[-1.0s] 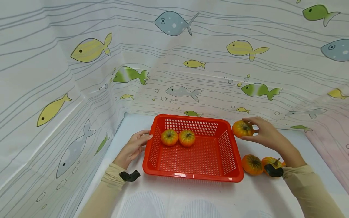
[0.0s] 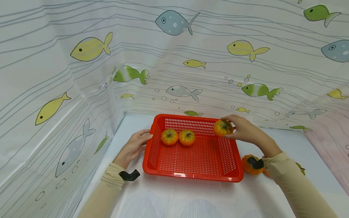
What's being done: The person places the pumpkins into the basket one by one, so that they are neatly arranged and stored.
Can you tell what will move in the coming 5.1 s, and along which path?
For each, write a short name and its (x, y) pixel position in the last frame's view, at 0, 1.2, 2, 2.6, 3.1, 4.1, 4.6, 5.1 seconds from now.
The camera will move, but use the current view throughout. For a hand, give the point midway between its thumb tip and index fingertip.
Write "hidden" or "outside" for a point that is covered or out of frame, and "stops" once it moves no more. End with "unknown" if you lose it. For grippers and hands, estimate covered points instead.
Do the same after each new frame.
small orange-yellow pumpkin: (223, 128) (207, 134) (203, 139) stops
right hand: (219, 129) (203, 134) (199, 140) (199, 140) (198, 139) (204, 133) (213, 133) (222, 134)

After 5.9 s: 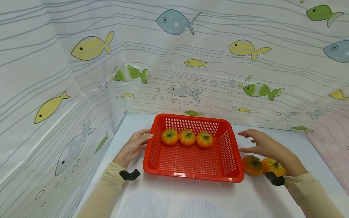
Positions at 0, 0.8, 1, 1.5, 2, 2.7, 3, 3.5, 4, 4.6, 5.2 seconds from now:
small orange-yellow pumpkin: (253, 165) (253, 165) (253, 165) (252, 164) (251, 164) (252, 157) (253, 152) (252, 145) (245, 141) (230, 139) (211, 140)
right hand: (236, 144) (245, 161) (245, 164) (247, 166) (245, 166) (246, 159) (247, 153) (246, 146) (239, 142) (224, 138) (206, 140)

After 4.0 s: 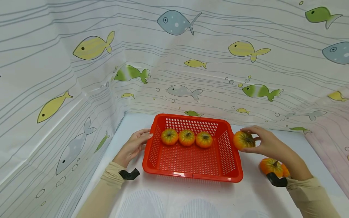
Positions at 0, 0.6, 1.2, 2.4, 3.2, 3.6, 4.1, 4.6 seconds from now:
small orange-yellow pumpkin: (244, 141) (229, 139) (211, 139) (183, 149) (172, 155) (169, 155) stops
right hand: (238, 142) (223, 138) (205, 140) (176, 150) (166, 156) (163, 155) (163, 155) (165, 150)

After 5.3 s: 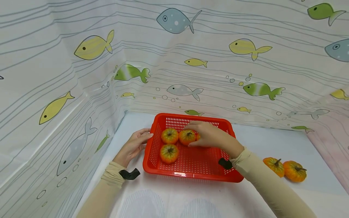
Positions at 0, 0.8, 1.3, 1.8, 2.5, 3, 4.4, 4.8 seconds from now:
orange-yellow pumpkin with long stem: (274, 167) (274, 167) (274, 167) (274, 167) (274, 167) (274, 167) (272, 163) (268, 159)
right hand: (183, 139) (209, 134) (227, 135) (244, 140) (262, 154) (269, 162) (269, 164) (267, 158)

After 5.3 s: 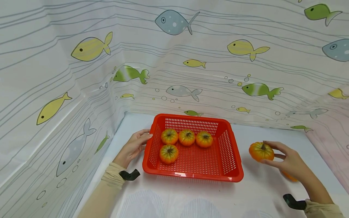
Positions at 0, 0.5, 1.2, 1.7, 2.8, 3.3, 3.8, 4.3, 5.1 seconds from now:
orange-yellow pumpkin with long stem: (261, 152) (253, 146) (234, 144) (223, 142) (204, 145) (195, 149) (190, 152) (189, 153) (188, 155)
right hand: (261, 152) (253, 146) (234, 144) (221, 142) (200, 145) (191, 149) (186, 152) (185, 154) (184, 155)

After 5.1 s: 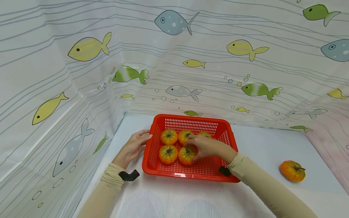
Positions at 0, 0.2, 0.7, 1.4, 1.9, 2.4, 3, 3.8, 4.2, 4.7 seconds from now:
right hand: (184, 155) (184, 155) (184, 154) (186, 152) (193, 145) (201, 143) (212, 139) (238, 140) (252, 144) (269, 153)

